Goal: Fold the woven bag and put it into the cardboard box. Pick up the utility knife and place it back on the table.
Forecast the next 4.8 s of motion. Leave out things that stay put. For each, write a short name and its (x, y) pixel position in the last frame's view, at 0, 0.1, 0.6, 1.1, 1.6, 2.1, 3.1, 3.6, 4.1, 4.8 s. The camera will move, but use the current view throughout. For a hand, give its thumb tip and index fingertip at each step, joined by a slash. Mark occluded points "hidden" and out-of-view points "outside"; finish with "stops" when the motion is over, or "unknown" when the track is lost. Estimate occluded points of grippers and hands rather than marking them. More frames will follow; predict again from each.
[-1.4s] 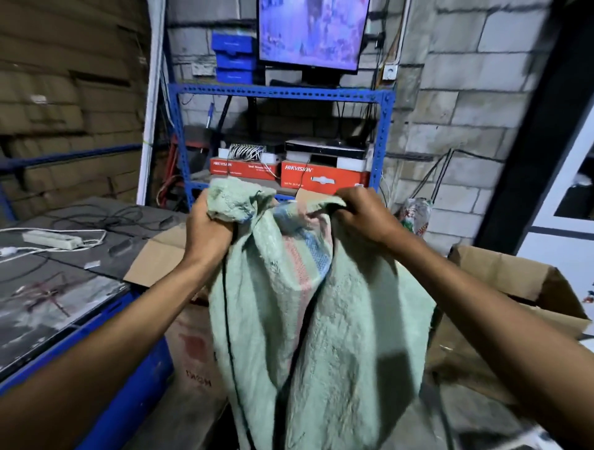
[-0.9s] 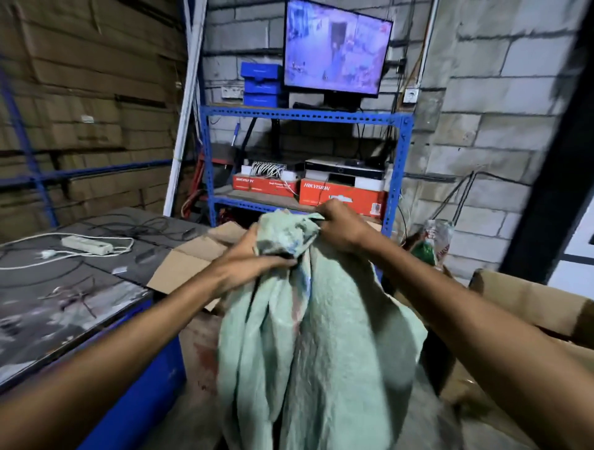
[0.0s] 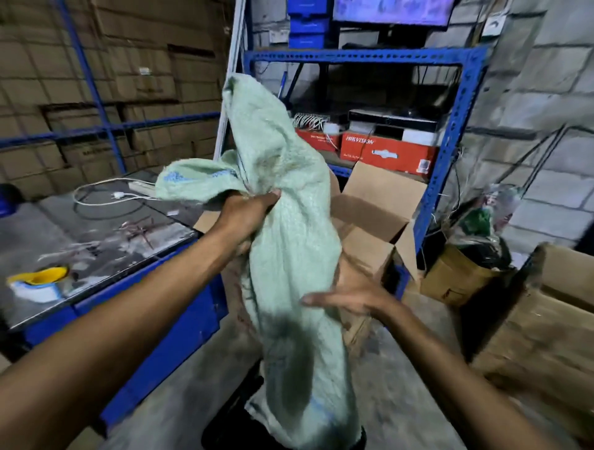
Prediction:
pale green woven bag: (290, 255) (297, 251) (255, 261) (238, 247) (160, 279) (42, 323) outside outside outside outside
left hand: (282, 187)/(274, 189) (287, 169)/(290, 167) (260, 226)/(255, 229) (136, 244)/(149, 286) (65, 252)/(4, 220) outside outside outside outside unknown
right hand: (300, 299)/(319, 231) (287, 307)/(305, 253) (242, 290)/(239, 247) (233, 232)/(237, 201) outside outside outside outside outside outside

